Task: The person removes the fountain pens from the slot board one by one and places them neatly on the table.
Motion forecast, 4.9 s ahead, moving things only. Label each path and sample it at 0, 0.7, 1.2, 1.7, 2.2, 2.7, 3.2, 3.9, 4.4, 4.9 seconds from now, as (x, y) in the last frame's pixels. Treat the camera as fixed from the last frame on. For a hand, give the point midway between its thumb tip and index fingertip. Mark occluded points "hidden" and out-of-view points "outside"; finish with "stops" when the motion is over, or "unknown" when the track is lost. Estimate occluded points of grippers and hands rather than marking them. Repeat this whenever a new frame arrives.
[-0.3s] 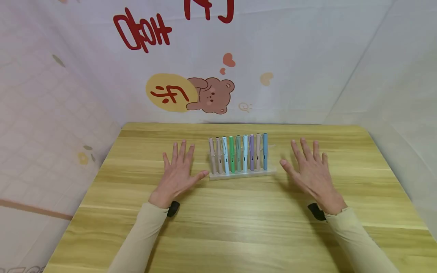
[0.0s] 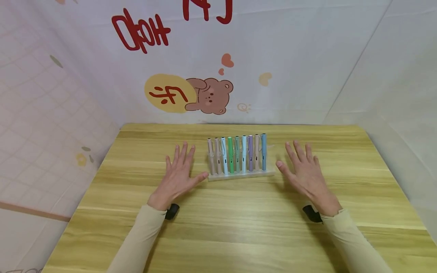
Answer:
steel-blue fountain pen: (264, 152) (264, 152) (264, 152) (264, 152) (264, 152) (264, 152) (266, 149) (278, 150) (287, 151) (290, 155)
left hand: (199, 161) (204, 168) (206, 175) (210, 176) stops
right hand: (285, 154) (277, 155) (273, 155) (266, 157) (265, 158) (265, 158) (267, 155) (278, 155) (286, 157) (289, 161)

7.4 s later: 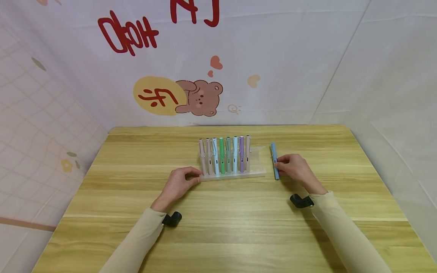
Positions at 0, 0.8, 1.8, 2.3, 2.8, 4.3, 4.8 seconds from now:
right hand: (276, 165) (275, 166) (274, 158) (264, 158) (255, 159) (248, 159) (249, 155)

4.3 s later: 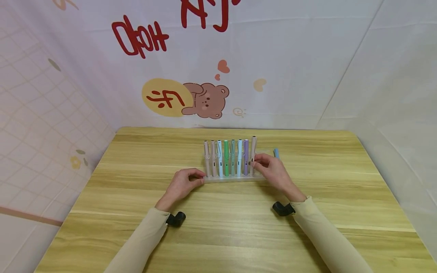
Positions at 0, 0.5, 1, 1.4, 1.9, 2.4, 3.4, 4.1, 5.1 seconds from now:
beige fountain pen: (253, 156) (255, 152) (258, 151) (262, 150) (271, 150) (282, 152) (291, 157) (292, 161) (288, 165)
right hand: (252, 163) (254, 158) (256, 157) (260, 158) (269, 158) (280, 160) (291, 164) (291, 167) (287, 170)

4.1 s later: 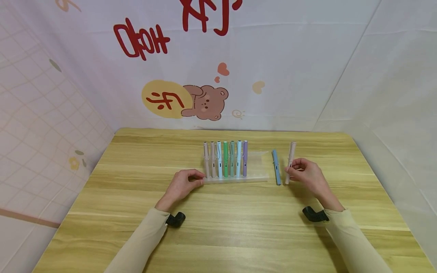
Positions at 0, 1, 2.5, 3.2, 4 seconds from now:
beige fountain pen: (290, 162) (285, 166) (283, 169) stops

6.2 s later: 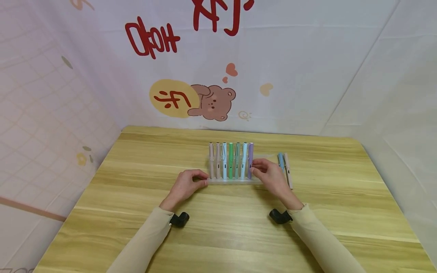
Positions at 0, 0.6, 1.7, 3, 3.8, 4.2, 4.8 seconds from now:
purple fountain pen: (251, 161) (251, 161) (259, 155) (290, 157) (297, 165) (297, 168) (296, 170)
right hand: (252, 167) (251, 168) (260, 160) (290, 165) (299, 168) (299, 170) (297, 173)

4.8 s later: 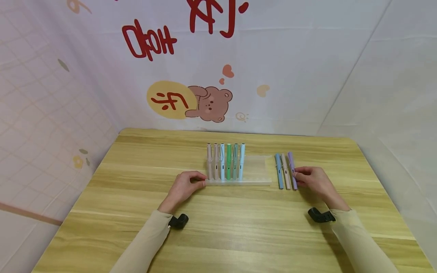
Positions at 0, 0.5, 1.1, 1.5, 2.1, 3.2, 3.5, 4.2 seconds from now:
right hand: (295, 174) (294, 175) (295, 176) (295, 176) (294, 176) (298, 172) (297, 165) (277, 166)

